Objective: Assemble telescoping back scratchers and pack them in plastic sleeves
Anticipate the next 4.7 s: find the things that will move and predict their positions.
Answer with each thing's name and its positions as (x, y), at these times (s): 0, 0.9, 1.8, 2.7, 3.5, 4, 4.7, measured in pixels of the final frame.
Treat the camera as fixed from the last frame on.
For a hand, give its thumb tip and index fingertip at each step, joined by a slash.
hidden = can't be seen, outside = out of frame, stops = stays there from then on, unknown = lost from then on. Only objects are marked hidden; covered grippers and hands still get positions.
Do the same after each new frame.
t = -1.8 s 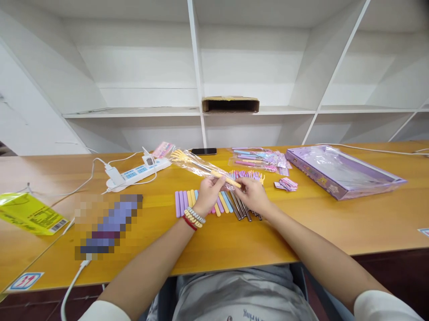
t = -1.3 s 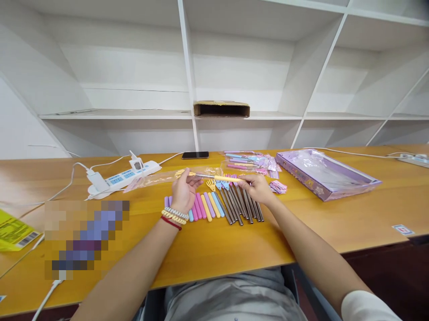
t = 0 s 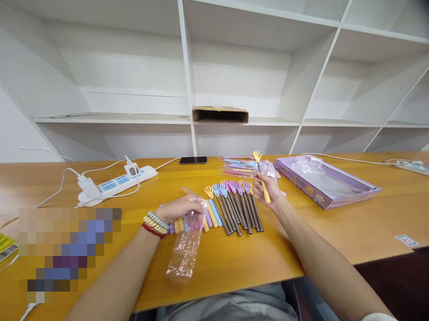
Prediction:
yellow-claw telescoping back scratcher: (259, 171) (244, 184) (230, 189) (232, 177) (220, 181) (224, 191) (230, 176)
yellow handle grip: (265, 193) (226, 212) (211, 193) (157, 182) (133, 188) (207, 194) (148, 182)
clear plastic sleeve: (187, 239) (199, 199) stops
left hand: (207, 209)/(203, 218) (224, 204)/(225, 197) (205, 194)/(211, 193) (147, 177)/(144, 188) (124, 179)/(128, 188) (204, 186)/(195, 197) (139, 177)/(138, 186)
right hand: (255, 174)/(254, 178) (237, 191)/(234, 195) (245, 189)/(244, 184) (309, 166)/(304, 171) (286, 172)/(291, 171) (241, 188)/(243, 185) (301, 166)/(303, 166)

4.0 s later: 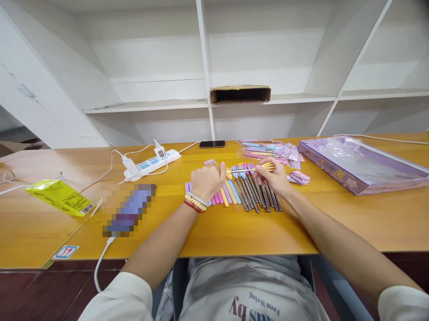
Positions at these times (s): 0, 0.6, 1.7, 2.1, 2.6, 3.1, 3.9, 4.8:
yellow-claw telescoping back scratcher: (242, 170) (249, 157) (241, 160) (243, 172) (242, 159) (243, 159) (242, 161) (244, 171)
yellow handle grip: (226, 173) (174, 162) (200, 163) (228, 173) (188, 163) (161, 165) (164, 167) (228, 173)
left hand: (224, 165)/(215, 176) (166, 157)/(166, 165) (188, 158)/(187, 166) (223, 167)/(217, 177) (180, 157)/(177, 166) (152, 160)/(154, 168) (154, 160)/(155, 166) (229, 175)/(224, 175)
right hand: (260, 167)/(262, 165) (330, 145)/(333, 146) (289, 152)/(292, 156) (253, 169)/(256, 170) (299, 150)/(305, 150) (335, 149)/(341, 149) unknown

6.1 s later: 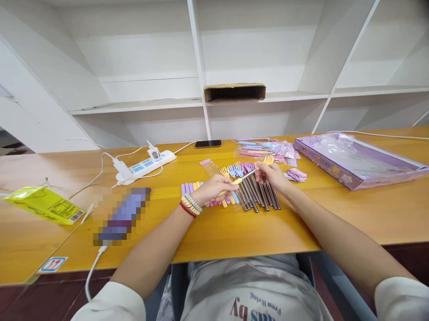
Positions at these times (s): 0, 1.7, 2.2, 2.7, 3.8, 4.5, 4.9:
yellow-claw telescoping back scratcher: (249, 174) (272, 171) (288, 169) hidden (276, 169) (273, 167) (273, 167)
yellow handle grip: (235, 184) (244, 189) (245, 192) (230, 177) (220, 172) (168, 195) (178, 195)
left hand: (240, 187)/(236, 193) (244, 201)/(243, 199) (236, 206)/(231, 199) (238, 178)/(232, 186) (224, 172)/(228, 169) (179, 182)/(176, 184) (184, 184)/(177, 189)
right hand: (257, 162)/(257, 176) (246, 175)/(268, 182) (267, 163)/(289, 175) unknown

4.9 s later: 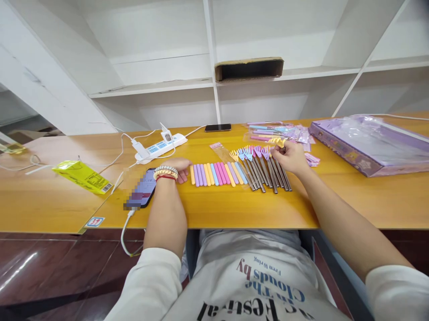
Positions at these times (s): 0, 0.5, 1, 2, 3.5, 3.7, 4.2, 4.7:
yellow-claw telescoping back scratcher: (284, 150) (294, 152) (305, 143) (264, 167) (256, 152) (254, 152) (255, 153) (243, 152)
clear plastic sleeve: (225, 160) (225, 160) (229, 157) (248, 146) (212, 132) (215, 133) (219, 139) (204, 136)
pink and white label card: (216, 145) (216, 145) (217, 146) hidden hidden hidden (207, 157) (192, 159)
left hand: (195, 164)/(189, 169) (229, 166)/(237, 162) (243, 182)/(252, 177) (247, 146)/(251, 159) (228, 142)/(223, 142) (235, 145)/(232, 144) (236, 143)/(237, 149) (215, 134)/(219, 135)
right hand: (275, 151)/(279, 155) (284, 143)/(281, 150) (297, 138)/(289, 148) (257, 163)/(254, 163) (262, 153)/(259, 154) (261, 152)/(258, 154) (260, 153)/(257, 154) (259, 161)/(258, 162)

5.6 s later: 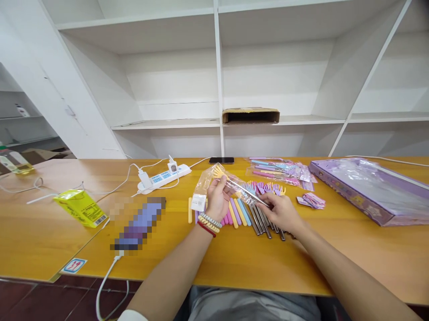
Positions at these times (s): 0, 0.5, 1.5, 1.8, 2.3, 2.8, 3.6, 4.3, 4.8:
yellow-claw telescoping back scratcher: (241, 188) (239, 188) (235, 183) (237, 183) (237, 198) (280, 168) (280, 214) (290, 215) (290, 215)
clear plastic sleeve: (216, 185) (222, 182) (231, 178) (230, 176) (216, 182) (186, 180) (223, 189) (241, 234) (260, 251)
pink and white label card: (198, 202) (195, 186) (210, 152) (208, 148) (191, 172) (151, 185) (206, 160) (230, 177) (250, 190)
left hand: (227, 177)/(228, 178) (229, 178)/(226, 180) (244, 184)/(239, 184) (248, 187)/(242, 185) (213, 172)/(216, 176) (177, 174)/(179, 175) (226, 178)/(223, 180) (261, 220)/(260, 223) (249, 195)/(247, 191)
right hand: (259, 204)/(259, 203) (264, 205)/(259, 193) (258, 209)/(256, 197) (257, 207)/(258, 204) (258, 214)/(263, 216) (307, 186)/(315, 195) (280, 224)/(290, 232) (256, 186)/(259, 182) (254, 200)/(255, 185)

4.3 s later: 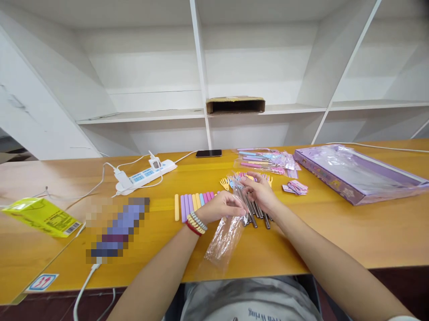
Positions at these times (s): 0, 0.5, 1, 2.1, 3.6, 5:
clear plastic sleeve: (228, 228) (247, 243) (236, 242) (220, 246) (225, 235) (339, 246)
pink and white label card: (215, 172) (236, 184) (239, 192) (255, 165) (293, 187) (295, 185)
left hand: (247, 213)/(247, 216) (235, 188)/(234, 185) (245, 200)/(238, 179) (231, 192)/(233, 179) (228, 186)/(227, 184) (237, 187)/(232, 180)
right hand: (242, 179)/(246, 174) (240, 194)/(241, 178) (245, 191)/(244, 191) (264, 174)/(261, 171) (292, 183)/(299, 190) (296, 199)/(291, 180)

